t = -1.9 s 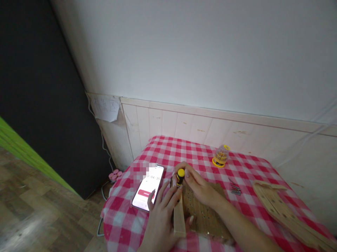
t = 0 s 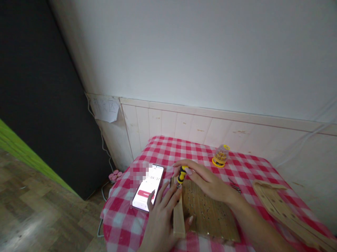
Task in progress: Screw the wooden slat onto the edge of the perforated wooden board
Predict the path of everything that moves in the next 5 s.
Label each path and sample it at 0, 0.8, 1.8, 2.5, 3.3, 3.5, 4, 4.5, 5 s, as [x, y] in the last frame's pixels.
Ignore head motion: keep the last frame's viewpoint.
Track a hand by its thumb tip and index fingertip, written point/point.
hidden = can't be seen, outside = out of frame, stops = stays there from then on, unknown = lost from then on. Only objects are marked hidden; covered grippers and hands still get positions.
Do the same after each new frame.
right hand: [185, 169]/[172, 166] [177, 180]/[175, 178] [183, 176]/[173, 173] [182, 175]/[169, 173] [179, 178]/[178, 174] [179, 177]/[176, 174] [184, 176]/[168, 166] [181, 174]/[174, 170] [178, 174]/[176, 172]

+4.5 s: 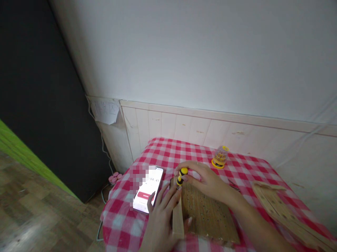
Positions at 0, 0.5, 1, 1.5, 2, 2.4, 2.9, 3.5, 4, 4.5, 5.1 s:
right hand: [180, 175]/[174, 171] [177, 175]/[175, 173] [184, 173]/[170, 159] [175, 178]/[171, 172] [181, 175]/[173, 176] [182, 173]/[171, 172] [184, 180]/[170, 172] [175, 178]/[179, 177] [180, 174]/[169, 165] [174, 181]/[180, 177] [179, 174]/[171, 175]

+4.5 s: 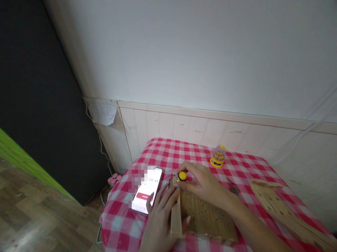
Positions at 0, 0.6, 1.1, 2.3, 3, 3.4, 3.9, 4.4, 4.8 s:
right hand: [172, 181]/[178, 177] [177, 174]/[170, 174] [183, 172]/[173, 176] [179, 176]/[170, 178] [181, 177]/[171, 183] [178, 175]/[171, 181] [178, 175]/[171, 176] [179, 175]/[171, 179] [178, 175]/[176, 176]

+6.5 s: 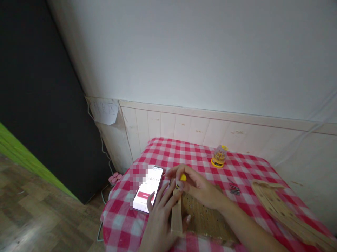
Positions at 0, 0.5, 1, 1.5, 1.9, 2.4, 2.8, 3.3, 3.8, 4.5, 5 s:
yellow and black screwdriver: [181, 182] [180, 178] [179, 183] [183, 176] [178, 182] [182, 177] [180, 178] [184, 176] [179, 179] [182, 175] [180, 179]
right hand: [179, 180]/[178, 183] [184, 168]/[167, 174] [179, 182]/[175, 180] [186, 168]/[174, 174] [179, 178]/[170, 180] [182, 172]/[177, 172] [182, 170]/[172, 175] [180, 172]/[178, 175] [181, 171]/[170, 175] [182, 168]/[174, 172] [177, 178]/[176, 175]

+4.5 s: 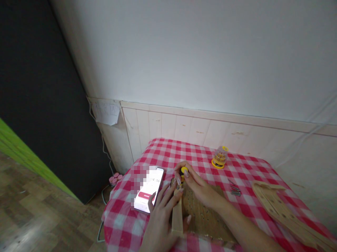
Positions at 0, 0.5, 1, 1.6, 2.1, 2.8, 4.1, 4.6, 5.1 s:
yellow and black screwdriver: [183, 176] [180, 180] [181, 176] [183, 177] [179, 182] [179, 177] [180, 180] [181, 178] [179, 181]
right hand: [183, 169]/[174, 172] [178, 178]/[177, 176] [186, 164]/[171, 170] [180, 171]/[175, 173] [180, 177]/[173, 179] [182, 169]/[168, 170] [179, 178]/[179, 175] [186, 165]/[169, 174] [179, 180]/[177, 177]

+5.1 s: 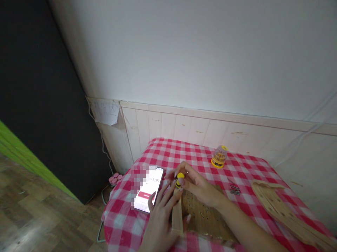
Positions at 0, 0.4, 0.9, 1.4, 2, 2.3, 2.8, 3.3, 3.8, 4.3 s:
right hand: [179, 179]/[177, 177] [187, 163]/[169, 170] [180, 177]/[178, 177] [185, 165]/[169, 170] [181, 171]/[179, 169] [187, 164]/[174, 176] [178, 180]/[180, 178] [187, 165]/[171, 172] [180, 176]/[180, 177] [183, 167]/[172, 174]

